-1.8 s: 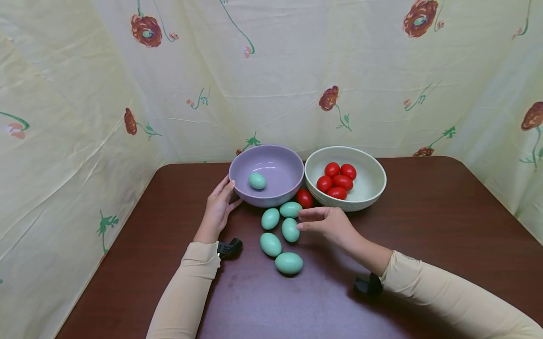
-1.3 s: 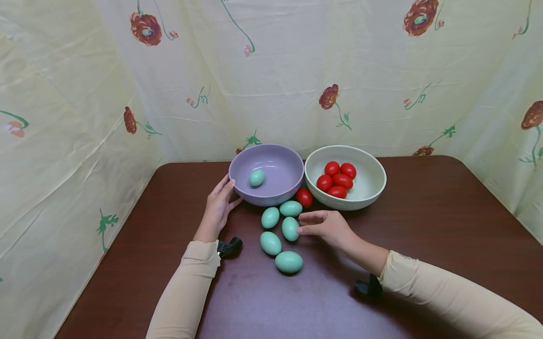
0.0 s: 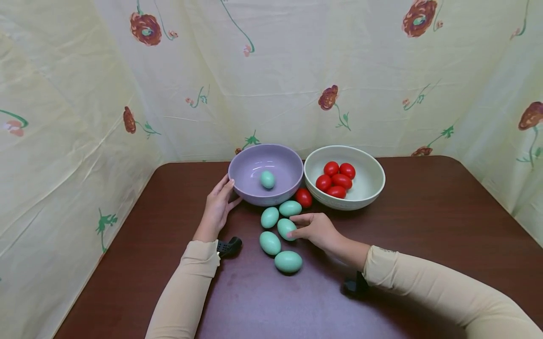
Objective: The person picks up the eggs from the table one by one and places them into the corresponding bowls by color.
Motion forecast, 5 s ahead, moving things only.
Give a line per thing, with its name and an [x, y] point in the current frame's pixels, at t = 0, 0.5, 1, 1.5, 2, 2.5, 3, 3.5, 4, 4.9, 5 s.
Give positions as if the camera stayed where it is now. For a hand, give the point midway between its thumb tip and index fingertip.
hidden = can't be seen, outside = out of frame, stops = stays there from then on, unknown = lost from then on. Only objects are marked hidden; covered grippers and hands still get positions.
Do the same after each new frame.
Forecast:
mint green egg: [287, 229] [287, 229] [288, 227] [288, 221] [288, 213] [284, 196] [278, 173] [268, 169] [263, 171] [256, 180] [256, 183]
right hand: [286, 228] [287, 227] [288, 225] [289, 219] [291, 210] [286, 193] [280, 169] [270, 165] [262, 168] [254, 180] [253, 182]

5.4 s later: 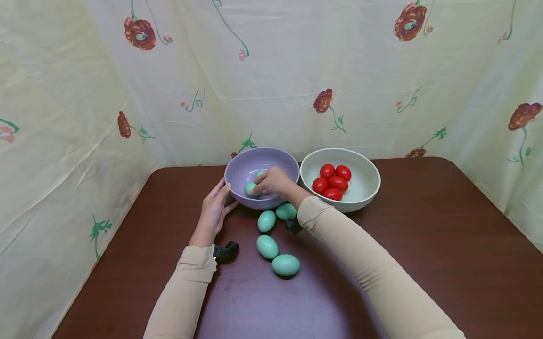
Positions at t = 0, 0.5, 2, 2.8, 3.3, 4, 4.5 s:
right hand: [250, 189] [249, 190] [268, 193] [279, 220] [284, 230] [281, 241] [281, 250]

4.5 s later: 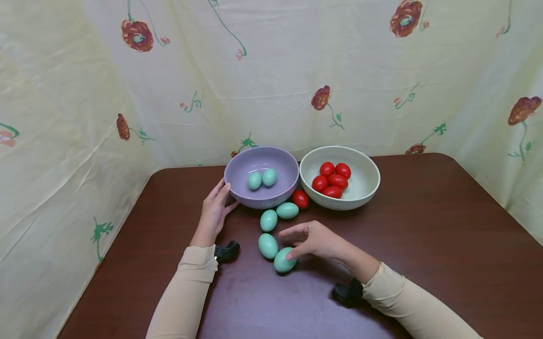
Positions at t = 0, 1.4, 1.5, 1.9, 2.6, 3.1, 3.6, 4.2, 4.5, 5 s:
mint green egg: [285, 260] [285, 261] [285, 261] [286, 261] [285, 252] [287, 247] [289, 233] [285, 212] [281, 201] [274, 183]
right hand: [280, 248] [281, 260] [282, 261] [283, 261] [284, 250] [286, 245] [288, 231] [283, 207] [279, 196] [271, 178]

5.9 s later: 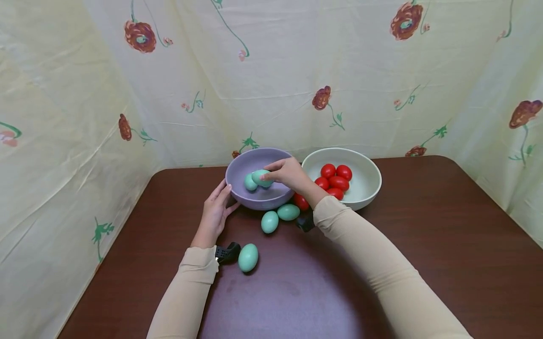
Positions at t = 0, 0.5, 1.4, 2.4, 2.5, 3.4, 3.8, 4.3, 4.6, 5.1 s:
mint green egg: [262, 178] [263, 185] [264, 190] stops
right hand: [259, 174] [258, 183] [258, 187] [258, 182] [257, 177] [263, 228] [261, 246] [259, 253] [256, 255] [250, 255]

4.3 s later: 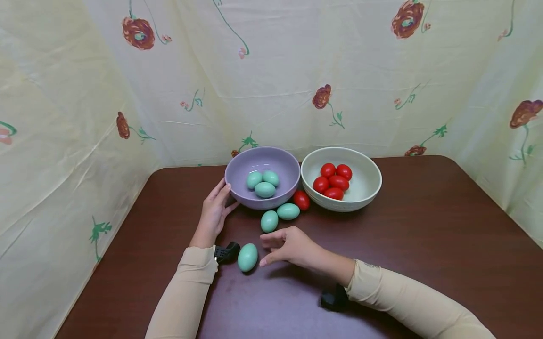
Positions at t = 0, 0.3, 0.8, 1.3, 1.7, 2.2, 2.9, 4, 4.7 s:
mint green egg: [248, 257] [248, 257] [248, 257] [247, 257] [245, 257] [246, 256] [255, 252] [258, 236] [258, 222]
right hand: [258, 253] [255, 255] [248, 255] [244, 255] [240, 256] [241, 256] [251, 251] [255, 233] [255, 219]

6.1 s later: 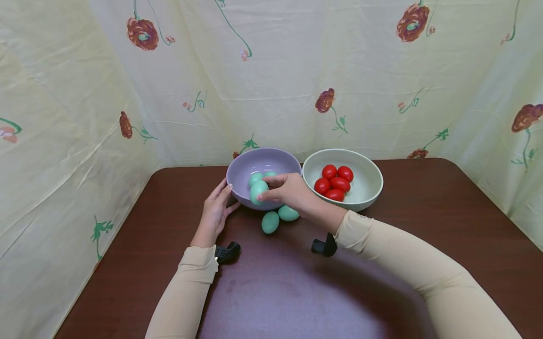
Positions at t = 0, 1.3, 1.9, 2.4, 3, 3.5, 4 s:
mint green egg: [259, 193] [256, 182] [251, 188] [253, 189] stops

